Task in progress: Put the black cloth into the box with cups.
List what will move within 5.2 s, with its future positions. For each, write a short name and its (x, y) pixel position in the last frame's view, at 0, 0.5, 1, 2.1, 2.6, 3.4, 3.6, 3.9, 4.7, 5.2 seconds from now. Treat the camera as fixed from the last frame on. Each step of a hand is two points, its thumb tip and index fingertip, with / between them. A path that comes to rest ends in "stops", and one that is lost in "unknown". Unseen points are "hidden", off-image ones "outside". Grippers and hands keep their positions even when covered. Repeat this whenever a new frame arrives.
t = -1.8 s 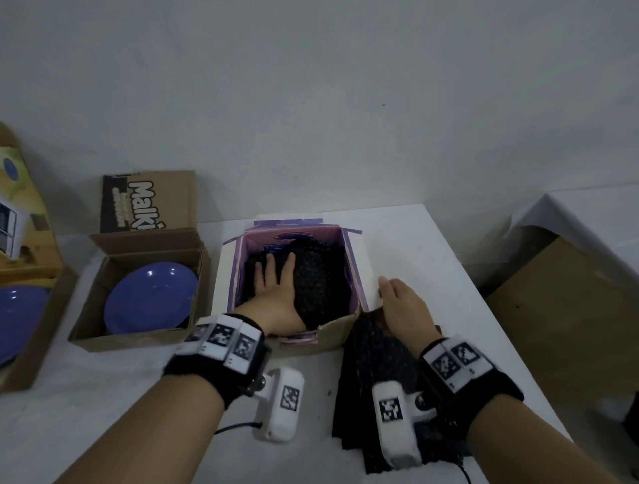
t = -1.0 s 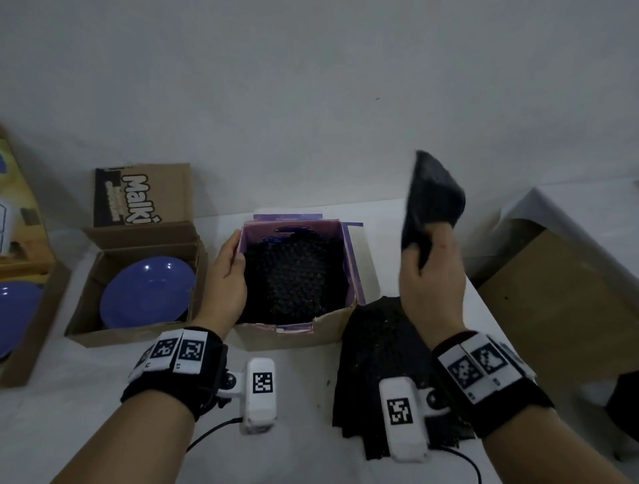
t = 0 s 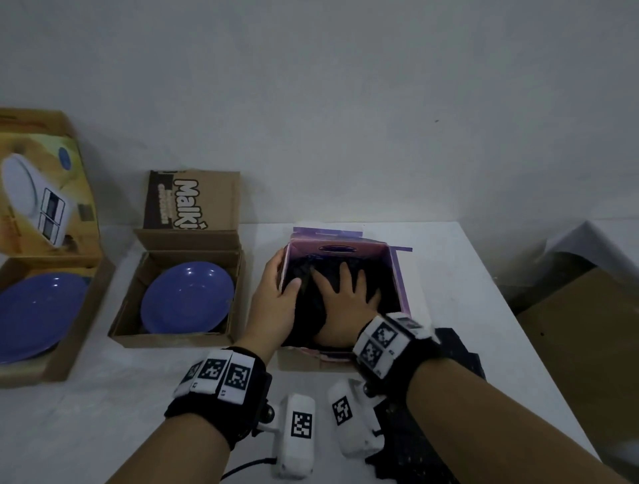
left hand: (297, 276)/(292, 245) (296, 290)/(289, 248) (298, 296)/(292, 255) (295, 263)/(286, 249) (289, 289)/(283, 249) (289, 286)/(284, 252) (289, 285)/(285, 252) (286, 286)/(284, 252) (306, 286)/(276, 242) (307, 290)/(285, 255)
right hand: (305, 336)/(311, 267) (340, 271)/(338, 270) (330, 337)/(349, 270) (298, 305)/(300, 284) (353, 331)/(329, 268) (326, 342)/(329, 275) (326, 340)/(324, 276) (354, 329)/(326, 264) (391, 370)/(414, 363) (387, 384)/(409, 362)

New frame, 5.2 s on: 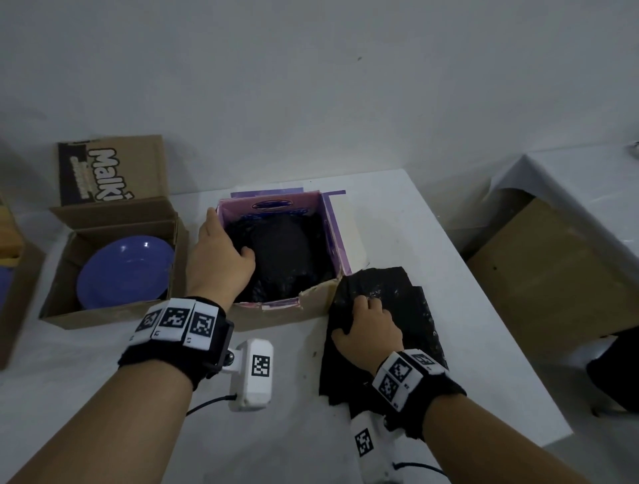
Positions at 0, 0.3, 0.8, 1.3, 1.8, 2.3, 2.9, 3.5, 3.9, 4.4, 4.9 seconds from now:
black cloth sheet: (379, 329) (382, 320) (276, 237) (292, 240) (283, 232) (274, 248) (286, 245) (285, 249) (284, 242) (278, 249) (258, 259)
left hand: (244, 247)/(218, 216) (248, 244)/(224, 218) (187, 204)/(231, 210) (261, 201)/(278, 193) (317, 247)/(285, 222) (321, 278)/(313, 234) (310, 258)/(277, 218) (319, 273)/(278, 225) (317, 253)/(294, 208) (331, 279)/(316, 221) (224, 214)/(223, 209)
right hand: (335, 325)/(356, 303) (365, 304)/(369, 308) (300, 263)/(280, 242) (339, 226)/(339, 201) (340, 227)/(339, 237) (344, 225)/(345, 236) (346, 226)/(347, 236) (340, 227)/(339, 243) (340, 225)/(338, 240) (343, 225)/(343, 238) (256, 249)/(244, 235)

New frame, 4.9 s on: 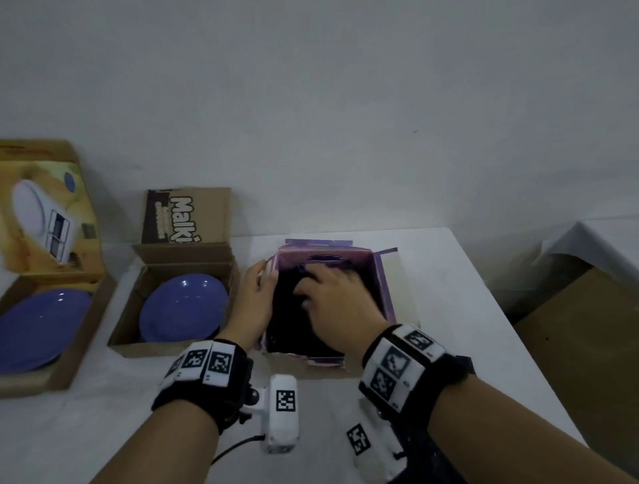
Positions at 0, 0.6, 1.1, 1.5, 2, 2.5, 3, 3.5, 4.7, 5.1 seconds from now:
black cloth sheet: (305, 311) (328, 305) (309, 315) (314, 313) (325, 307) (325, 307) (325, 307) (325, 307) hidden hidden
stack of black cloth sheets: (429, 454) (429, 454) (429, 454) (429, 454) (429, 454) (429, 454) (415, 428) (431, 392) (319, 299) (313, 306)
left hand: (278, 266)/(276, 259) (268, 264)/(270, 259) (285, 289)/(270, 262) (275, 287)/(267, 264) (295, 285)/(263, 256) (298, 293)/(270, 267) (296, 293)/(270, 268) (300, 292)/(275, 269) (268, 276)/(266, 264) (277, 290)/(285, 264)
right hand: (306, 303)/(294, 288) (268, 336)/(286, 287) (315, 351)/(293, 279) (337, 336)/(307, 272) (419, 311)/(414, 311) (387, 398)/(405, 379) (418, 398)/(469, 370) (462, 348)/(470, 348) (274, 344)/(289, 269) (293, 300)/(307, 258)

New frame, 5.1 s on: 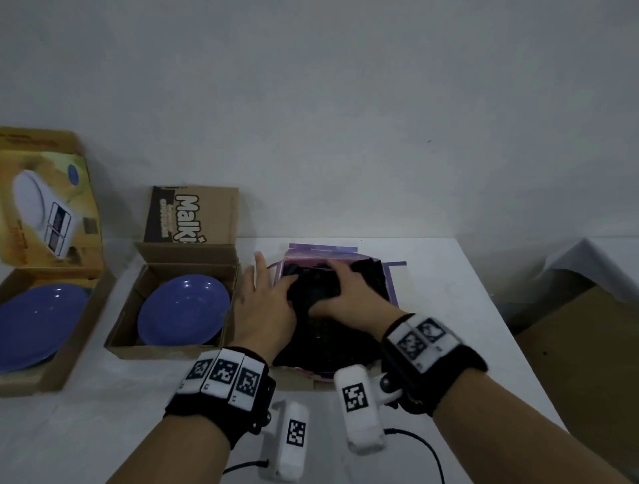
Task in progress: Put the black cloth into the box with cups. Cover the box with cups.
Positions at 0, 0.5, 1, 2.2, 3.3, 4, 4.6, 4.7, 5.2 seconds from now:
left hand: (287, 296)/(296, 269) (284, 298)/(298, 272) (284, 298)/(297, 271) (289, 290)/(294, 256) (288, 296)/(300, 266) (282, 271)/(260, 247) (286, 290)/(278, 260) (288, 281)/(291, 265) (290, 279)/(300, 256)
right hand: (305, 309)/(319, 264) (338, 281)/(350, 287) (367, 349)/(357, 287) (320, 368)/(303, 283) (360, 360)/(321, 277) (393, 282)/(413, 254) (381, 299)/(386, 285) (381, 299)/(385, 285) (389, 301)/(390, 290)

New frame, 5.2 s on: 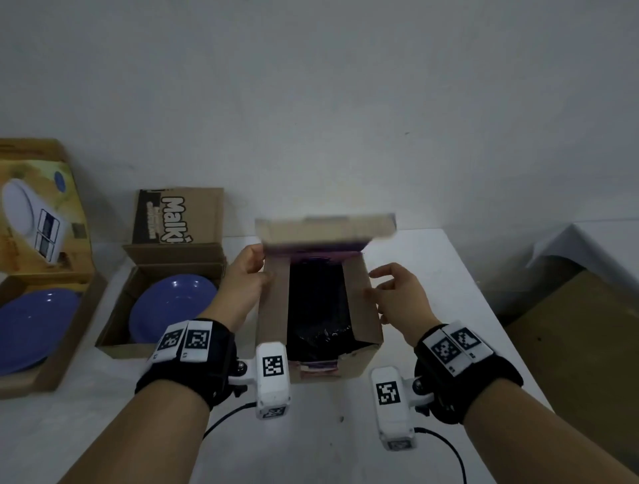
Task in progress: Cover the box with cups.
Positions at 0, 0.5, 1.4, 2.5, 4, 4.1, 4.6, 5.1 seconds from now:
cardboard box with pink-purple lining: (319, 302) (318, 314) (316, 316) (317, 315) (316, 304) (319, 297) (327, 277) (316, 278)
left hand: (271, 274)/(279, 251) (270, 287)/(269, 304) (287, 311)/(265, 275) (284, 297)/(272, 277) (286, 285)/(277, 267) (289, 281)/(282, 261) (227, 288)/(230, 275) (106, 334)/(128, 324)
right hand: (368, 290)/(368, 280) (367, 331)/(370, 277) (360, 333)/(362, 317) (325, 368)/(330, 367) (314, 342)/(320, 301) (317, 332)/(322, 292) (281, 304)/(288, 271) (197, 347)/(196, 337)

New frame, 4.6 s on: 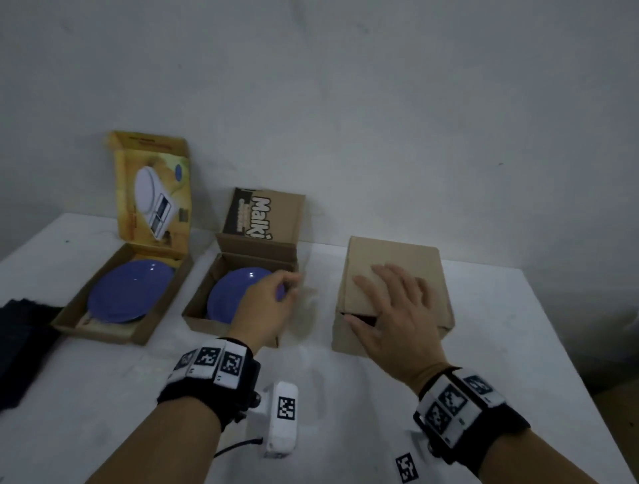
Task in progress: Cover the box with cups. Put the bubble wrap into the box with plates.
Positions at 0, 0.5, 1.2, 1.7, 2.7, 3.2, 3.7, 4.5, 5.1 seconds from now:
clear bubble wrap piece: (295, 384) (295, 384) (295, 384) (295, 384) (333, 331) (343, 320) (325, 317) hidden hidden
left hand: (296, 287)/(299, 276) (187, 308)/(204, 303) (185, 315)/(197, 301) (190, 319)/(202, 299) (194, 302)/(199, 305) (200, 304)/(208, 294) (206, 295)/(213, 272) (206, 301)/(211, 272) (204, 304)/(210, 273)
right hand: (348, 313)/(357, 282) (259, 337)/(258, 327) (187, 429)/(204, 366) (219, 383)/(228, 377) (276, 306)/(272, 285) (259, 301)/(257, 309) (259, 276)/(275, 268) (251, 330)/(257, 332) (260, 328)/(261, 331)

